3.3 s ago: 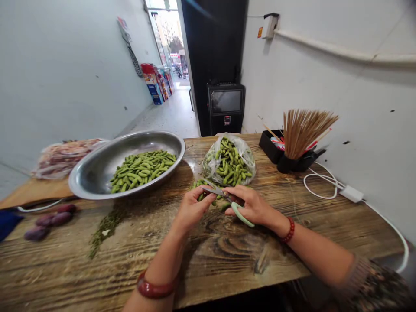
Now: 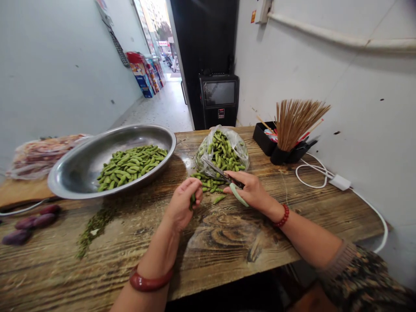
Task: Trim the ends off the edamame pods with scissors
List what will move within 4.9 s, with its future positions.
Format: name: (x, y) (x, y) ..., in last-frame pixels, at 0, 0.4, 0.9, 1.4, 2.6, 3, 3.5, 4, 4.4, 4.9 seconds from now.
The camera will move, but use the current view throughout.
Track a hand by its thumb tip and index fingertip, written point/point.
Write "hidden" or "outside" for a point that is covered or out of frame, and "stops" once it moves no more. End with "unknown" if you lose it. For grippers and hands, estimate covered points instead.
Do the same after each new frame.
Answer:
scissors with mint-green handles: (229, 180) (227, 184) (227, 186) (222, 190) (221, 189) (222, 188) stops
green edamame pod: (218, 199) (217, 198) (195, 185) (196, 188) (195, 184) (195, 183) (185, 187) hidden hidden hidden
left hand: (202, 184)/(202, 187) (219, 201)/(220, 202) (206, 185)/(203, 182) (209, 186)/(208, 184) (203, 185)/(200, 182) (205, 186)/(201, 185) (185, 179)/(184, 183) (201, 195)/(202, 194) (202, 185)/(201, 185) (206, 188)/(202, 183)
right hand: (225, 191)/(224, 174) (223, 196)/(221, 177) (222, 200)/(220, 177) (220, 209)/(216, 183) (220, 206)/(217, 181) (221, 205)/(217, 183) (222, 199)/(220, 181) stops

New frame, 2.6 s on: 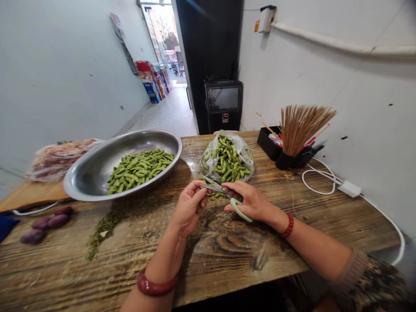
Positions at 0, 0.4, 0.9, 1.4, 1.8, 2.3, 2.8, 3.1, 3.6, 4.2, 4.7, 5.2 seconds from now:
green edamame pod: (201, 188) (202, 187) (192, 191) hidden hidden hidden hidden hidden hidden hidden hidden hidden
green edamame pod: hidden hidden hidden (201, 194) (201, 193) (201, 192) (200, 193) (199, 192) (200, 192) (194, 184) (199, 185) (197, 187)
left hand: (209, 189)/(206, 186) (211, 190)/(207, 189) (191, 183)/(190, 187) (206, 199)/(208, 198) (208, 189)/(207, 189) (212, 193)/(208, 187) (212, 192)/(212, 189) (213, 192)/(211, 188) (213, 193)/(212, 189) (202, 185)/(198, 186) (206, 188)/(202, 187) (205, 187)/(206, 184)

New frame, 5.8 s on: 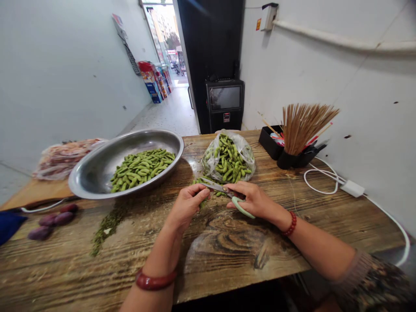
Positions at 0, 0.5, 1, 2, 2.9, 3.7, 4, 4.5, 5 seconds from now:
scissors with mint-green handles: (229, 193) (229, 197) (232, 191) (234, 186) (238, 181) (238, 181) (237, 181) (235, 188) (231, 192)
small bunch of edamame pods: (209, 186) (209, 186) (209, 186) (209, 186) (230, 205) (217, 207) stops
left hand: (211, 190)/(212, 194) (216, 195)/(219, 193) (213, 192)/(211, 194) (151, 153)/(153, 150) (216, 195)/(218, 189) (212, 195)/(219, 196) (208, 186)/(208, 187) (212, 187)/(212, 181) (213, 190)/(212, 185)
right hand: (228, 207)/(224, 189) (228, 212)/(223, 190) (229, 203)/(226, 185) (231, 196)/(229, 180) (232, 191)/(232, 174) (232, 191)/(232, 174) (233, 190)/(232, 175) (230, 198)/(229, 181) (229, 209)/(224, 184)

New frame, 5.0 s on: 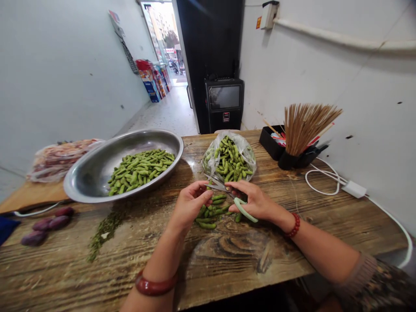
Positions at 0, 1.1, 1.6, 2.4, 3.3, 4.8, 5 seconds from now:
green edamame pod: hidden hidden hidden hidden (212, 195) (205, 190) (204, 190)
left hand: (215, 192)/(213, 186) (210, 188)/(206, 186) (211, 190)/(207, 186) (217, 194)/(217, 194) (214, 196)/(217, 194) (214, 189)/(214, 185) (215, 188)/(215, 186)

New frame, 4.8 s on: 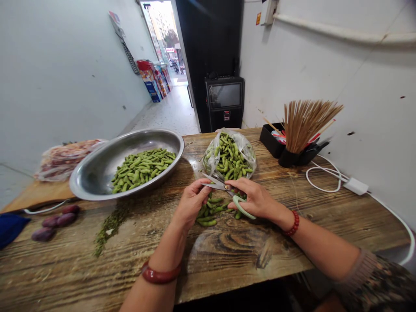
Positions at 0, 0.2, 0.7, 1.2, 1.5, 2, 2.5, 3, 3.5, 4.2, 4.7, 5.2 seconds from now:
green edamame pod: (204, 188) (204, 187) (205, 187) (201, 181) (202, 182) (208, 184) (191, 191) hidden hidden hidden hidden hidden
green edamame pod: hidden hidden hidden hidden hidden hidden hidden (213, 201) (201, 188) (197, 187) (201, 190) (202, 191)
left hand: (213, 187)/(214, 183) (214, 186)/(215, 184) (215, 187)/(215, 186) (203, 184)/(198, 180) (207, 185)/(202, 182) (211, 187)/(207, 186) (196, 179)/(197, 182) (217, 202)/(220, 203) (212, 189)/(210, 186) (209, 185)/(207, 183) (214, 187)/(212, 186) (214, 189)/(215, 192)

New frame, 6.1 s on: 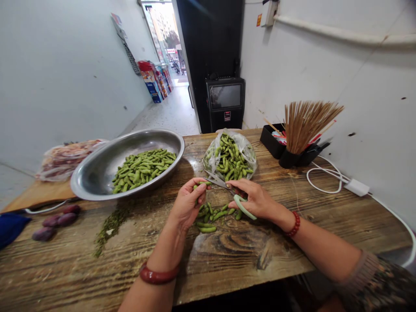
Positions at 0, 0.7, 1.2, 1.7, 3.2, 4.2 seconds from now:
green edamame pod: hidden hidden (207, 208) (202, 187) stops
left hand: (208, 185)/(206, 183) (196, 184)/(196, 183) (207, 213)/(214, 211) (211, 189)/(211, 187) (212, 188)/(208, 187) (210, 185)/(205, 189)

